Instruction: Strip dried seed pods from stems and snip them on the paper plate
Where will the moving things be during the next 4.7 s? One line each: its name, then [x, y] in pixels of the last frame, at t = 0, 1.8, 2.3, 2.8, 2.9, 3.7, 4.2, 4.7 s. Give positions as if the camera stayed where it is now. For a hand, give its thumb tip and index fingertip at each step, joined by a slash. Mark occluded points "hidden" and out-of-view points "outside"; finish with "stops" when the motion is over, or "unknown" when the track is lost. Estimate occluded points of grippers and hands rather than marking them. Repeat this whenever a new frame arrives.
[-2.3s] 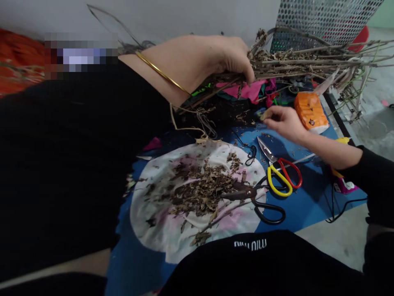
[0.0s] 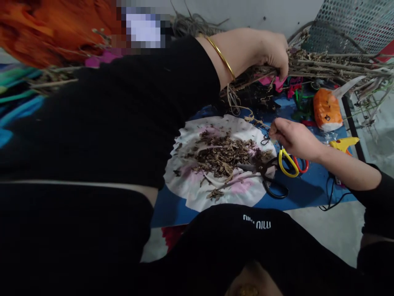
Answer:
right hand: [271, 130]/[277, 133] [278, 103]/[275, 101] [241, 97]/[236, 94] [230, 90]/[231, 86] [235, 90]/[233, 88] [251, 113]/[254, 115] [244, 108]/[241, 103] [256, 89]/[253, 91]

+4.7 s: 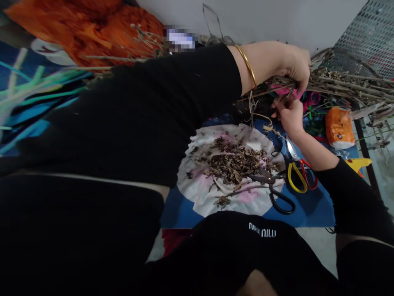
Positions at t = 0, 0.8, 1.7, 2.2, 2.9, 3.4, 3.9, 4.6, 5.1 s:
left hand: [296, 94]/[300, 86] [295, 96]/[298, 85] [294, 97]/[299, 85] [296, 97]/[301, 86] [298, 93]/[301, 84] [299, 94]/[301, 85] [300, 93]/[304, 84] [297, 99]/[302, 93] [296, 101]/[300, 92]
right hand: [273, 100]/[269, 102] [280, 117]/[276, 116] [286, 122]/[281, 122] [283, 143]/[283, 143] [259, 109]/[256, 108] [266, 82]/[262, 93] [268, 96]/[271, 93] [261, 134]/[258, 136] [260, 115]/[258, 117]

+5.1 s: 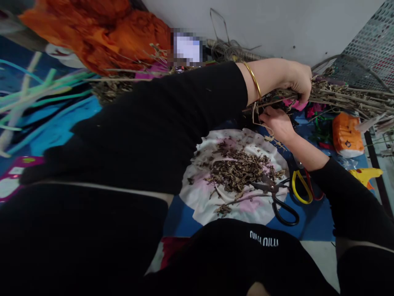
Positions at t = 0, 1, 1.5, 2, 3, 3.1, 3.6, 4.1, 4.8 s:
bundle of dried stems: [316, 92] [317, 92] [315, 90] [318, 88] [293, 104] [289, 101] [286, 105] [283, 115] [285, 117]
left hand: [298, 108]/[302, 99] [298, 106]/[305, 96] [298, 103]/[301, 97] [299, 99]/[302, 92] [268, 111]/[268, 106] [265, 110]/[266, 104] [270, 111]/[273, 99] [272, 118]/[274, 107] [270, 129]/[278, 101]
right hand: [262, 120]/[260, 122] [279, 116]/[276, 117] [269, 130]/[262, 129] [262, 106]/[253, 104] [324, 150]/[318, 146] [344, 151]/[337, 146] [369, 138]/[363, 129] [359, 141]/[352, 141] [335, 124]/[330, 124]

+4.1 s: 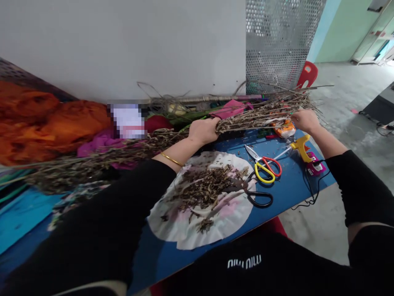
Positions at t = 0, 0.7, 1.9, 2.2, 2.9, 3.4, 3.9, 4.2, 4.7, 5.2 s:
bundle of dried stems: [223, 125] [223, 127] [199, 131] [203, 130] stops
single long dried stem with seed pods: hidden hidden hidden hidden [234, 86] [236, 85] [235, 83] [236, 84] [225, 77] [189, 137]
left hand: [220, 131]/[220, 123] [224, 141]/[219, 117] [208, 149]/[204, 132] [213, 143]/[207, 125] [208, 131]/[207, 123] [204, 128]/[208, 128] [201, 131]/[206, 131] [199, 131]/[205, 131] [197, 133]/[203, 131] [177, 161]/[181, 148]
right hand: [293, 118]/[291, 120] [271, 114]/[271, 116] [259, 101]/[260, 101] [263, 88]/[265, 89] [267, 85]/[265, 88] [272, 82]/[270, 84] [279, 80]/[277, 83] [285, 81]/[283, 83] [297, 76]/[296, 76] [257, 102]/[253, 101]

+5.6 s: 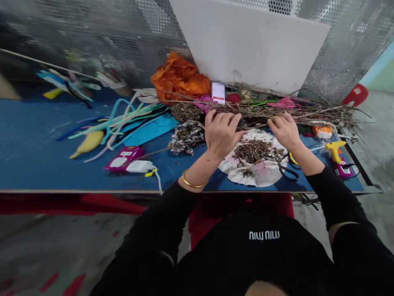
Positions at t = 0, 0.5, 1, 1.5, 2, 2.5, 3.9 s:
single long dried stem with seed pods: [243, 128] [234, 131] [224, 118] [224, 117] [219, 114] [216, 116] [221, 118]
left hand: [250, 130]/[243, 116] [232, 132]/[233, 132] [232, 124]/[226, 118] [256, 133]/[257, 134] [251, 137]/[251, 149] [268, 153]/[268, 157] [244, 123]/[246, 132]
right hand: [271, 124]/[266, 125] [279, 127]/[282, 111] [300, 145]/[298, 147] [280, 162]/[279, 168] [275, 161]/[273, 165] [272, 161]/[269, 161] [293, 169]/[291, 167]

